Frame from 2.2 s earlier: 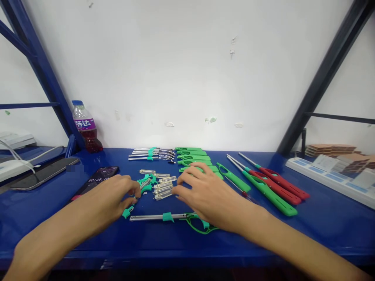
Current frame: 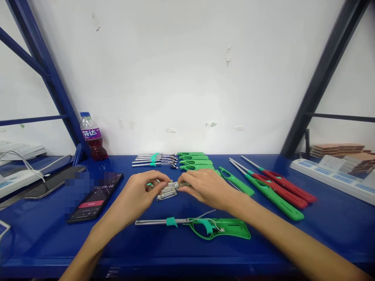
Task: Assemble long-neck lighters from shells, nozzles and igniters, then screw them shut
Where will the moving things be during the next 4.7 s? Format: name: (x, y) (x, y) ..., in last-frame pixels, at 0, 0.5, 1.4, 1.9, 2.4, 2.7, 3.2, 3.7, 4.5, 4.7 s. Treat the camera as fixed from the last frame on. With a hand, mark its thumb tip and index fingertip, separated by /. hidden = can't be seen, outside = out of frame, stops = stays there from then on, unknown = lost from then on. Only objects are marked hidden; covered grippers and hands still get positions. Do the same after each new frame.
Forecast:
small clear gas tank with valve: (179, 185) (180, 183) (178, 187) (232, 190) (234, 218) (235, 219) (236, 220) (235, 222) stops
left hand: (169, 182)/(171, 186) (175, 180)/(176, 184) (177, 187)/(165, 198) (200, 202)/(205, 198) (208, 216)/(216, 210) (212, 216)/(218, 220) (213, 216)/(218, 220) (211, 216)/(216, 222) stops
right hand: (179, 189)/(182, 185) (179, 186)/(181, 182) (184, 187)/(186, 193) (221, 191)/(219, 187) (227, 219)/(224, 216) (229, 219)/(224, 217) (229, 221)/(224, 219) (228, 224)/(223, 222) stops

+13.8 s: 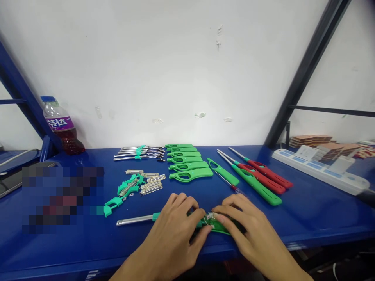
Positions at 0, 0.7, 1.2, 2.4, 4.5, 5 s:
metal nozzle tube with teal collar: (146, 218) (146, 218) (146, 218) (146, 218) (155, 216) (153, 215)
left hand: (207, 224)/(207, 224) (204, 232)/(206, 223) (199, 232)/(201, 226) (199, 233)/(205, 228) (165, 211)/(175, 223) (174, 211)/(175, 225)
right hand: (218, 213)/(208, 213) (217, 217)/(206, 215) (216, 217)/(205, 216) (215, 219)/(208, 218) (215, 220)/(209, 222) (214, 220)/(209, 222)

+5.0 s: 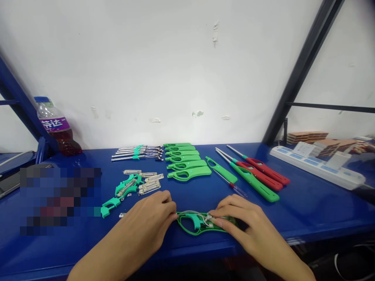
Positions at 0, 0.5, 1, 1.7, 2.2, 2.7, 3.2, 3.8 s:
left hand: (172, 210)/(173, 224) (164, 215)/(189, 218) (164, 219)/(190, 214) (166, 214)/(187, 222) (169, 213)/(185, 226) stops
right hand: (213, 218)/(207, 220) (215, 218)/(199, 209) (217, 220)/(197, 217) (216, 220)/(197, 218) (216, 219)/(197, 218) (215, 220)/(197, 218) (215, 219)/(197, 219) (215, 218)/(207, 226)

